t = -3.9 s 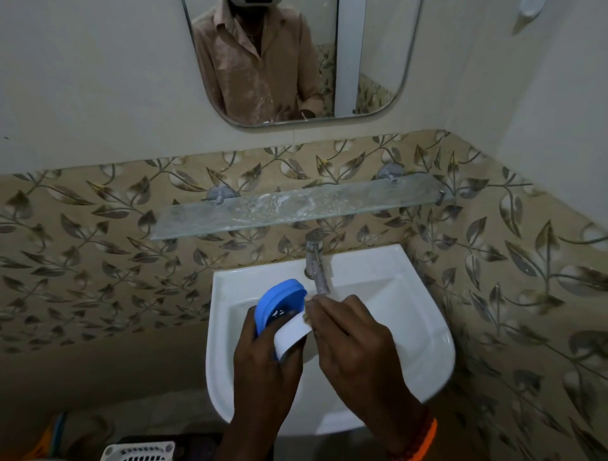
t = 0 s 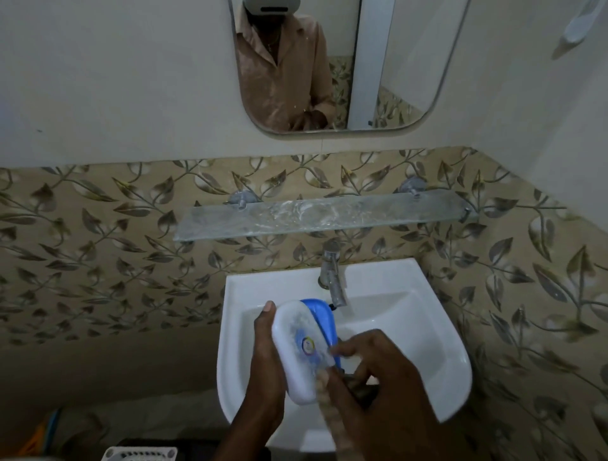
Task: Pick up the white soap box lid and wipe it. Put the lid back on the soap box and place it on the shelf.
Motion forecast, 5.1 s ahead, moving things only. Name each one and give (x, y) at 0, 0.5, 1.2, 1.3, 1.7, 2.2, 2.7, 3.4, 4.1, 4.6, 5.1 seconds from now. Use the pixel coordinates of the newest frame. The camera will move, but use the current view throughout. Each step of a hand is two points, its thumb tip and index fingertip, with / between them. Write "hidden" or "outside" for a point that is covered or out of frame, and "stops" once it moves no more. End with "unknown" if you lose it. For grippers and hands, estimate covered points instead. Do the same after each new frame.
white soap box lid: (301, 350) (315, 342) (326, 328) (325, 329) (321, 330) (320, 329) (319, 327) (316, 328) (307, 309) (318, 318) (332, 234)
blue soap box base: (324, 328) (343, 335) (298, 343) (300, 345) (299, 345) (300, 345) (295, 344) (295, 345) (288, 342) (311, 348) (331, 261)
brown checked cloth: (334, 404) (351, 387) (359, 370) (359, 370) (353, 373) (353, 374) (354, 373) (350, 375) (339, 407) (378, 394) (391, 292)
left hand: (271, 307)/(299, 298) (273, 304)/(316, 300) (282, 304)/(319, 300) (285, 306)/(318, 299) (281, 308)/(304, 286) (290, 307)/(307, 283) (281, 313)/(302, 289) (282, 312)/(302, 289) (269, 293)/(303, 277) (281, 293)/(294, 288) (326, 260)/(310, 225)
right hand: (316, 382)/(328, 354) (308, 383)/(335, 315) (318, 368)/(343, 301) (316, 367)/(343, 300) (307, 364)/(338, 301) (306, 367)/(335, 303) (309, 364)/(336, 297) (306, 371)/(335, 299) (320, 345)/(331, 311) (348, 320)/(347, 312) (361, 220)/(370, 247)

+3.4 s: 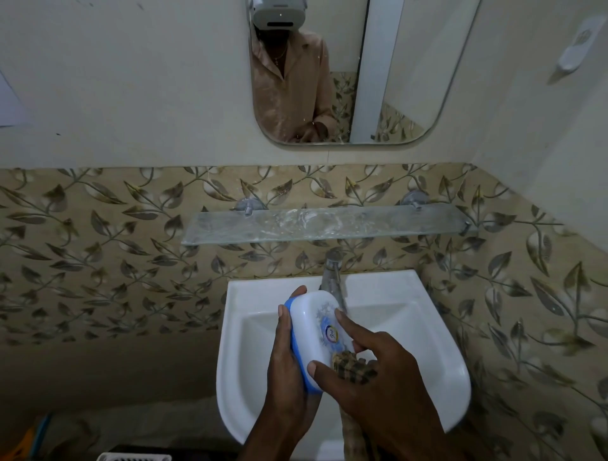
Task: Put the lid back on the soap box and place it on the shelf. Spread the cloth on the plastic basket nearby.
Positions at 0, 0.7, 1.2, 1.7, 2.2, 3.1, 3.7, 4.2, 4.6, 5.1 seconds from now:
white soap box lid: (320, 334) (311, 315) (321, 323) (337, 242) (327, 206) stops
blue soap box base: (298, 350) (292, 346) (314, 354) (335, 268) (329, 225) stops
brown checked cloth: (353, 380) (342, 411) (379, 400) (393, 300) (370, 246) (350, 304) (327, 359) (313, 368) (276, 404) (173, 453)
left hand: (286, 317)/(306, 295) (274, 297)/(308, 283) (286, 298)/(298, 294) (331, 267)/(316, 232) (327, 221)/(310, 200) (360, 296)/(353, 286) (318, 315)/(313, 323) (328, 350)/(322, 322) (288, 378)/(278, 347) outside
right hand: (310, 375)/(339, 305) (325, 349)/(335, 317) (352, 326)/(350, 318) (366, 229)/(373, 256) (343, 201)/(355, 211) (350, 267)/(350, 258) (333, 354)/(333, 334) (326, 351)/(312, 332) (281, 370)/(273, 365) (207, 371)/(188, 392)

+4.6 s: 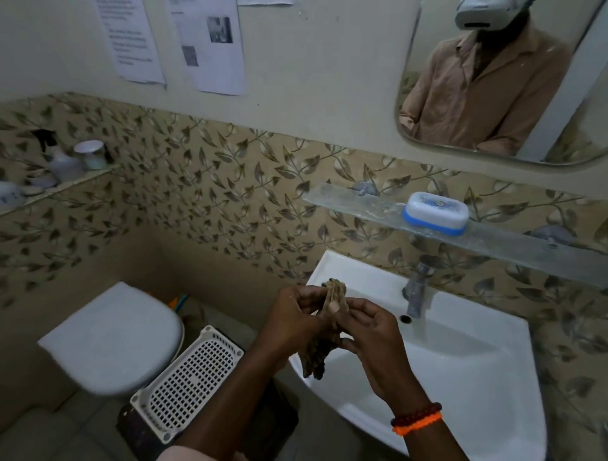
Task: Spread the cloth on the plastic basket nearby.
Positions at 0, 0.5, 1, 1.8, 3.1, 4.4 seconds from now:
brown checked cloth: (323, 328) (250, 324) (184, 328) (152, 310) (172, 348) (192, 373)
left hand: (338, 315)/(340, 292) (207, 334)/(222, 315) (138, 336)/(146, 330) (130, 302)/(139, 299) (175, 350)/(163, 344) (169, 408)/(161, 395)
right hand: (335, 305)/(332, 303) (287, 289)/(271, 293) (188, 291)/(195, 293) (131, 332)/(144, 300) (159, 312)/(158, 311) (208, 338)/(204, 343)

